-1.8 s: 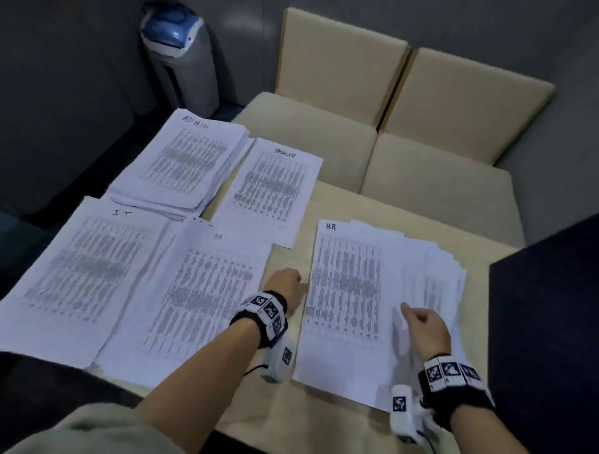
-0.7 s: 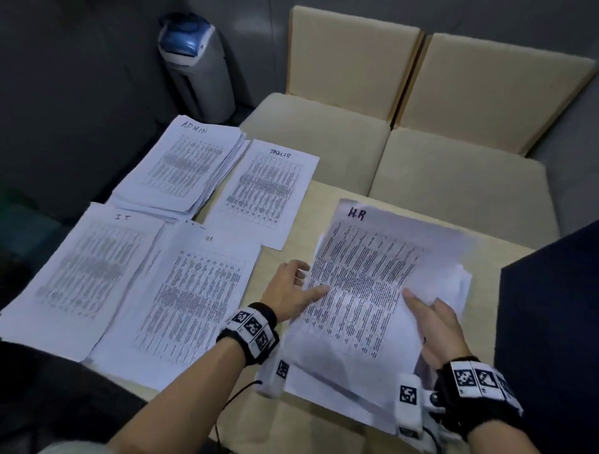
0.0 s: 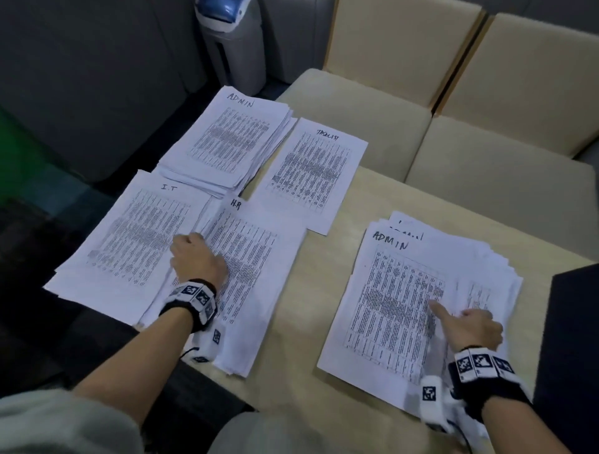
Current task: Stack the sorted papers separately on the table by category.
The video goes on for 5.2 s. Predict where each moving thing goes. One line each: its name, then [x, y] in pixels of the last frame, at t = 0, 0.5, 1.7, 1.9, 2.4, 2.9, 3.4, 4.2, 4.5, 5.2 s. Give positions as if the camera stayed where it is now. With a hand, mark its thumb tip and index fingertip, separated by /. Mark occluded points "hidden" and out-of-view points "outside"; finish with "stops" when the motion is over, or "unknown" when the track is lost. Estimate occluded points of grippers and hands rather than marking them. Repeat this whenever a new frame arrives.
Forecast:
HR printed sheet: [243, 276] [230, 275] stops
ADMIN printed sheets: [395, 314] [389, 319] [425, 329] [430, 329] [455, 316] [429, 219] [234, 125] [237, 139] [226, 140] [226, 140]
left hand: [216, 260]/[199, 248] [366, 271]/[359, 275] [371, 287]/[393, 288] [377, 270]/[383, 256] [418, 246]/[411, 285] [385, 238]/[379, 244] [197, 144]/[194, 151] [211, 117]/[203, 116] [320, 167]/[317, 170] [398, 296]/[382, 284]
right hand: [430, 301]/[463, 318] [423, 303]/[445, 308] [476, 315]/[471, 307] [484, 331]/[484, 326] [524, 310]/[538, 301] [460, 253]/[470, 249] [317, 286]/[325, 289] [304, 275]/[313, 278] [391, 273]/[402, 275] [483, 329]/[502, 335]

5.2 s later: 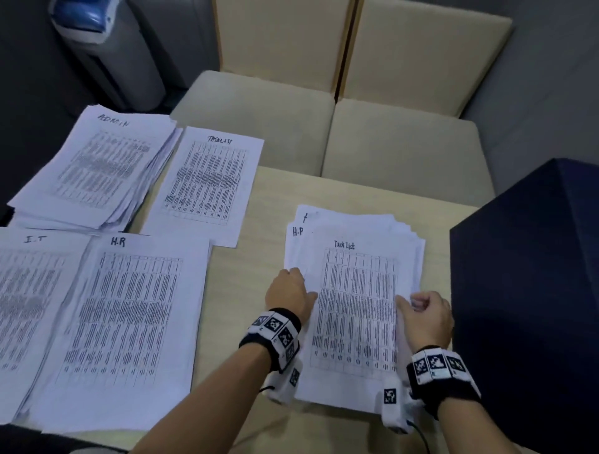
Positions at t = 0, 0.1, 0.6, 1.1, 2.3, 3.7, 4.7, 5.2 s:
Task List printed sheets: [356, 314] [361, 314] [357, 312] [361, 319] [372, 323] [377, 329] [365, 306] [370, 183]
left hand: [315, 291]/[299, 283] [317, 294]/[309, 291] [311, 282]/[295, 276] [282, 276]/[269, 291] [306, 292]/[284, 282] [307, 301]/[329, 291] [292, 283]/[286, 254] [303, 206]/[294, 202]
right hand: [397, 299]/[413, 300] [391, 300]/[419, 300] [405, 295]/[409, 318] [408, 311]/[410, 310] [414, 325]/[419, 323] [436, 310]/[437, 314] [425, 294]/[431, 288] [412, 201]/[412, 224]

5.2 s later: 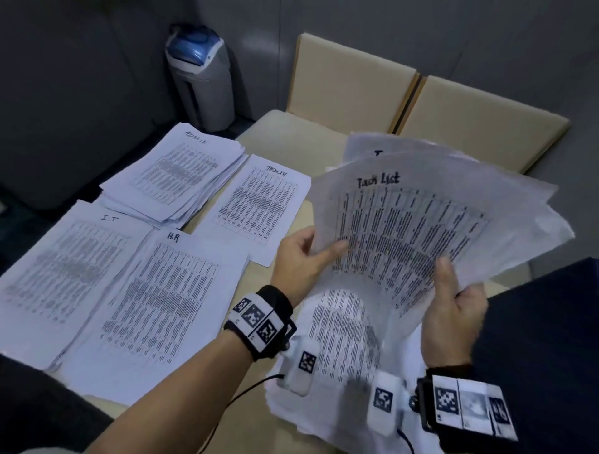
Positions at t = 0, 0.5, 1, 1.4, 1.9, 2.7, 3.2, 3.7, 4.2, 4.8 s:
Task List printed sheets: [407, 239] [312, 194] [265, 209] [257, 203] stops
IT printed sheet: hidden [352, 343] [352, 343] [352, 343] [404, 359] [249, 276] [91, 279] [79, 284] stops
ADMIN printed sheets: hidden hidden hidden hidden [342, 334] [342, 334] [342, 334] [342, 334] [355, 355] [380, 357]
left hand: [345, 244]/[336, 240] [268, 194]/[270, 199] [226, 198]/[220, 194] [279, 213]/[274, 208] [319, 320]/[311, 311] [205, 250]/[204, 258] [32, 262]/[30, 265] [154, 234]/[155, 227] [325, 319]/[319, 309] [320, 312]/[309, 311]
right hand: [443, 263]/[440, 284] [370, 275]/[381, 267] [366, 324]/[406, 338] [371, 334]/[410, 344] [452, 378]/[447, 372] [305, 312]/[301, 310] [255, 317]/[259, 318] [311, 324]/[310, 324] [394, 354]/[421, 371] [426, 369]/[430, 354]

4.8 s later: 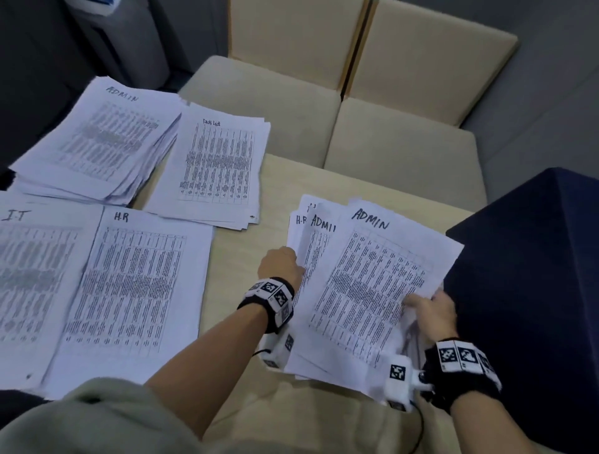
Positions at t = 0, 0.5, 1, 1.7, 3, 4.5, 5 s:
ADMIN printed sheets: [367, 298] [347, 304] [361, 306] [360, 203] [101, 143] stops
IT printed sheets: hidden [321, 287] [321, 287] [321, 287] [321, 287] [366, 299] [360, 299]
left hand: [302, 267]/[290, 268] [288, 259]/[287, 266] [299, 279]/[328, 264] [302, 218]/[302, 231] [125, 153]/[121, 150] [268, 263]/[284, 258] [279, 294]/[305, 279]
right hand: [409, 300]/[412, 285] [384, 304]/[389, 303] [412, 297]/[414, 297] [380, 234]/[384, 255] [270, 249]/[266, 241] [392, 317]/[389, 305] [386, 314]/[378, 306]

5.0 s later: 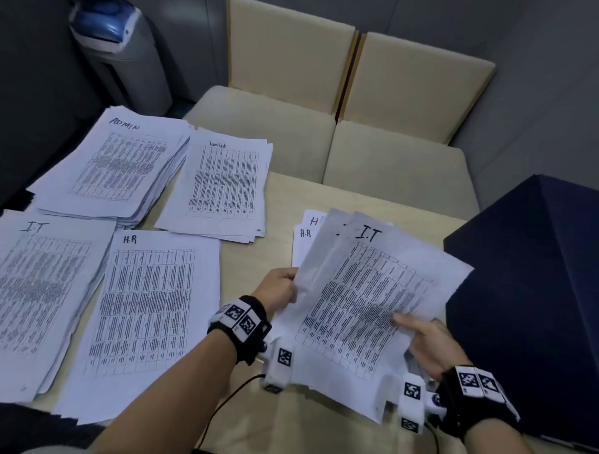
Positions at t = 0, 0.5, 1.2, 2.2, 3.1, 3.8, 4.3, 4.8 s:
IT printed sheets: [367, 304] [385, 319] [368, 298] [375, 312] [375, 326] [376, 327] [377, 271] [373, 225]
left hand: [289, 302]/[313, 287] [319, 293]/[309, 291] [302, 277]/[324, 282] [310, 277]/[298, 289] [296, 294]/[296, 293] [307, 291]/[310, 275] [335, 256]/[331, 263] [306, 240]/[303, 245]
right hand: [393, 318]/[385, 312] [423, 325]/[425, 319] [406, 301]/[406, 289] [421, 316]/[418, 309] [425, 321]/[422, 310] [429, 322]/[415, 320] [418, 269]/[414, 259] [384, 261]/[388, 269]

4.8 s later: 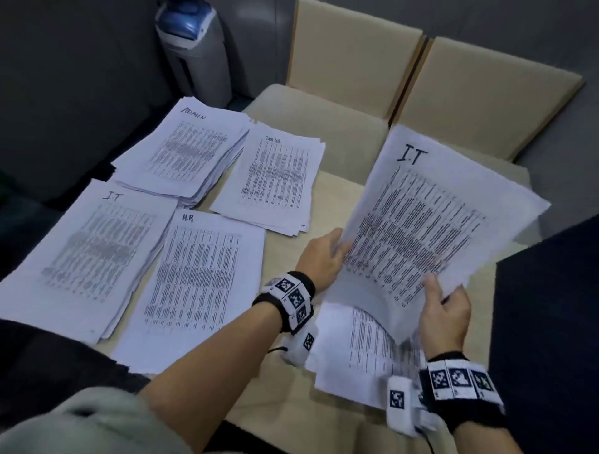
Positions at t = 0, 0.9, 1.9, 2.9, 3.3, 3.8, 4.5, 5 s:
IT printed sheets: [421, 234] [57, 255] [155, 234] stops
HR printed sheets: [365, 346] [365, 346] [365, 346] [430, 321] [449, 333] [443, 327] [440, 315] [423, 309]
left hand: [350, 240]/[346, 244] [22, 247]/[24, 256] [332, 274]/[327, 269] [359, 289]/[367, 276] [371, 291]/[372, 292] [362, 286]/[348, 271] [351, 267]/[344, 259] [327, 258]/[323, 254]
right hand: [430, 271]/[433, 280] [278, 322]/[278, 320] [421, 333]/[425, 335] [432, 323]/[441, 325] [458, 344]/[468, 339] [454, 342]/[465, 330] [453, 327]/[461, 318] [439, 322]/[445, 313]

